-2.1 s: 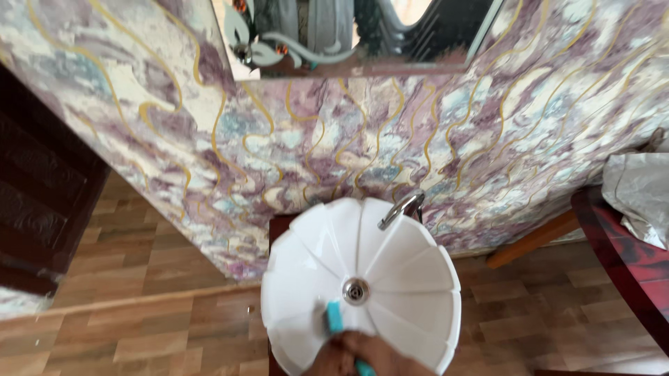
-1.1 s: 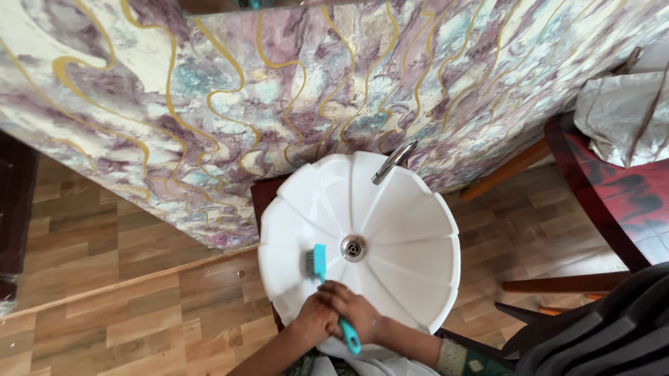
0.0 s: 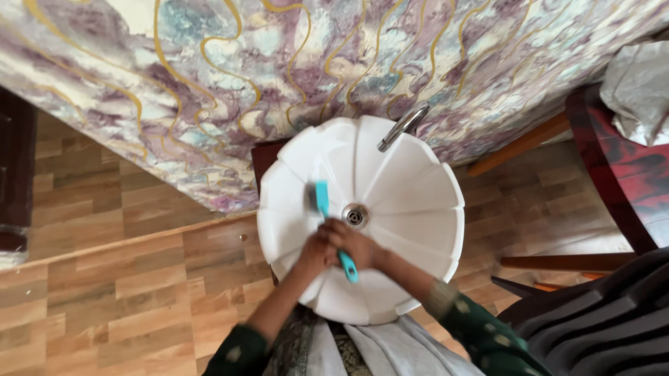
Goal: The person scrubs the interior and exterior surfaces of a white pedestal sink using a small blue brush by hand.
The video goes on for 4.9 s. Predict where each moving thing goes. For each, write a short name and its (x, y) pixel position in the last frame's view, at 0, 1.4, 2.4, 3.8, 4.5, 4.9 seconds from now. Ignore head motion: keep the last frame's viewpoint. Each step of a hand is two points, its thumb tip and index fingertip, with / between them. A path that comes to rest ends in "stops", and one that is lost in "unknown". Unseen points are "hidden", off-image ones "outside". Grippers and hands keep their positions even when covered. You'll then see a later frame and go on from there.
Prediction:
small blue scrub brush: (326, 217) (354, 257) (332, 244) (358, 266) (365, 253) (361, 239)
left hand: (339, 255)/(337, 246) (370, 285)/(366, 265) (353, 273)/(348, 267) (378, 275)/(380, 277) (379, 283)/(375, 275) (380, 271)/(376, 260)
right hand: (330, 270)/(320, 239) (377, 311)/(353, 284) (362, 293)/(347, 272) (378, 307)/(358, 276) (386, 299)/(364, 275) (377, 292)/(361, 265)

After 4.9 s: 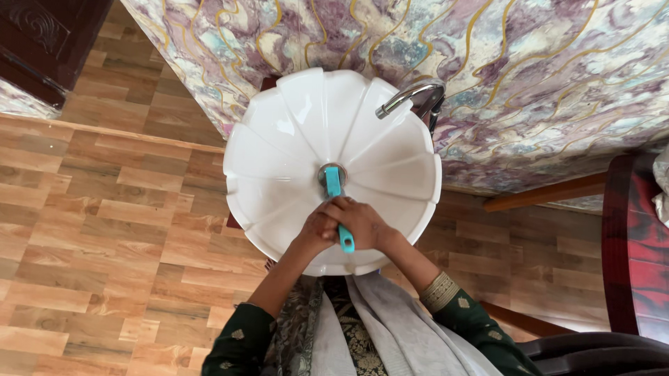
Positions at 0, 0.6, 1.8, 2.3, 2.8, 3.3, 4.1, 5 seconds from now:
small blue scrub brush: (336, 196) (338, 208) (330, 238) (341, 231) (376, 218) (348, 213) (336, 205) (367, 158)
left hand: (346, 238)/(348, 227) (343, 243)/(342, 238) (331, 260)/(335, 252) (338, 242)/(330, 240) (358, 257)/(355, 250) (358, 247)/(355, 235) (336, 234)/(342, 220) (359, 197)/(368, 182)
right hand: (325, 242)/(321, 213) (330, 246)/(322, 212) (310, 257)/(316, 224) (316, 226)/(322, 207) (342, 252)/(350, 232) (346, 257)/(343, 233) (316, 239)/(323, 213) (336, 197)/(348, 168)

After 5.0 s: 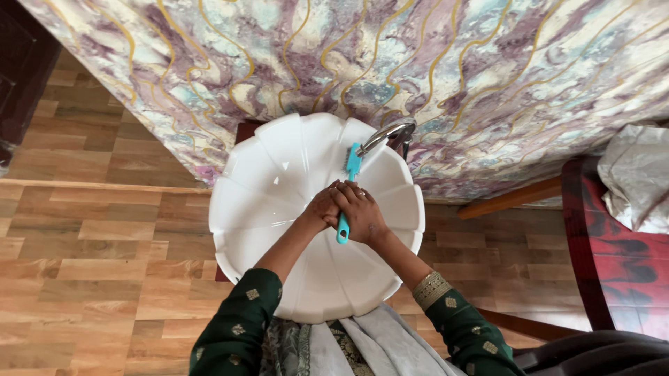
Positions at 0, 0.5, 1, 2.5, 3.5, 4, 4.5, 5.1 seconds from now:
small blue scrub brush: (351, 181) (328, 176) (316, 191) (282, 220) (309, 240) (320, 228) (320, 224) (314, 246)
left hand: (346, 217)/(353, 202) (329, 211)/(334, 198) (323, 219)/(327, 202) (298, 247)/(299, 232) (312, 264)/(311, 251) (328, 244)/(331, 231) (344, 254)/(342, 237) (341, 259)/(341, 245)
right hand: (326, 224)/(335, 194) (322, 220)/(318, 190) (313, 234)/(304, 201) (285, 265)/(276, 238) (307, 274)/(293, 246) (314, 275)/(309, 251) (327, 246)/(319, 237) (326, 264)/(321, 250)

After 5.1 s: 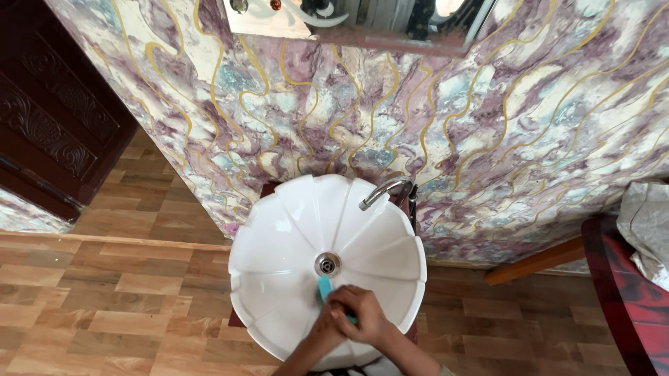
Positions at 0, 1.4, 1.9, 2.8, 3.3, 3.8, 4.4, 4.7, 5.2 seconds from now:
small blue scrub brush: (328, 296) (329, 296) (327, 282) (323, 287) (321, 291) (324, 275) (330, 319) (320, 283) (325, 283)
left hand: (356, 312)/(356, 298) (353, 325)/(347, 308) (342, 309)/(337, 294) (346, 316)/(342, 306) (344, 326)/(342, 314) (337, 311)/(340, 300) (345, 334)/(345, 323) (346, 312)/(344, 299) (350, 310)/(346, 299)
right hand: (336, 312)/(331, 297) (335, 328)/(326, 309) (331, 320)/(321, 304) (320, 318)/(314, 306) (317, 323)/(312, 312) (313, 311)/(310, 296) (319, 349)/(316, 335) (319, 313)/(315, 303) (329, 318)/(323, 307)

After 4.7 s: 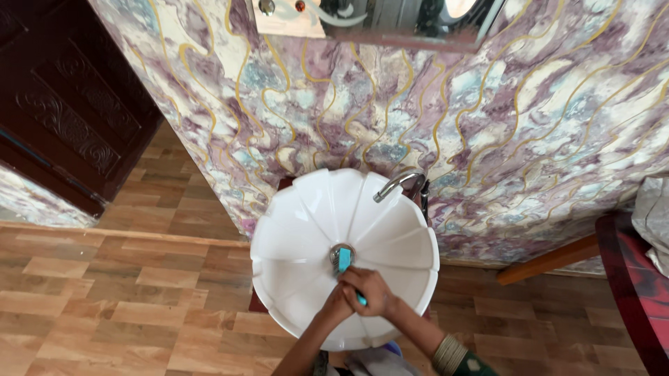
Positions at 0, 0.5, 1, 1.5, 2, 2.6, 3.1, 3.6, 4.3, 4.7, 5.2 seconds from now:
small blue scrub brush: (345, 268) (350, 269) (357, 296) (355, 316) (359, 317) (361, 291) (362, 278) (366, 290) (324, 274) (328, 260) (313, 258)
left hand: (368, 299)/(366, 288) (371, 298)/(368, 288) (377, 307)/(374, 299) (382, 326)/(380, 314) (384, 348)/(386, 333) (386, 331)/(384, 311) (382, 310)/(382, 301) (385, 308)/(380, 297) (357, 306)/(357, 286) (347, 297)/(348, 279) (346, 295)/(347, 276)
right hand: (348, 291)/(343, 282) (358, 295)/(352, 285) (376, 300)/(367, 294) (370, 316)/(359, 308) (369, 338)/(357, 319) (366, 331)/(357, 314) (376, 315)/(364, 300) (384, 318)/(370, 303) (348, 316)/(333, 298) (338, 310)/(326, 292) (335, 308)/(319, 292)

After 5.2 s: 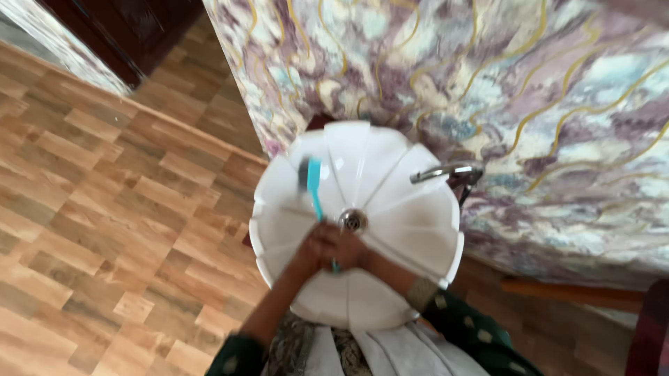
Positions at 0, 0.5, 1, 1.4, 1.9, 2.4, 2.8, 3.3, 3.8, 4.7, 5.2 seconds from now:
small blue scrub brush: (319, 210) (323, 210) (330, 206) (351, 199) (361, 205) (362, 214) stops
left hand: (339, 257)/(346, 239) (334, 264)/(341, 250) (341, 253)/(349, 239) (353, 253)/(359, 236) (363, 245)/(367, 223) (363, 253)/(370, 242) stops
right hand: (323, 267)/(313, 246) (317, 271)/(313, 250) (322, 262)/(319, 240) (337, 248)/(336, 227) (345, 254)/(348, 238) (342, 261)/(344, 242) (345, 264)/(347, 242) stops

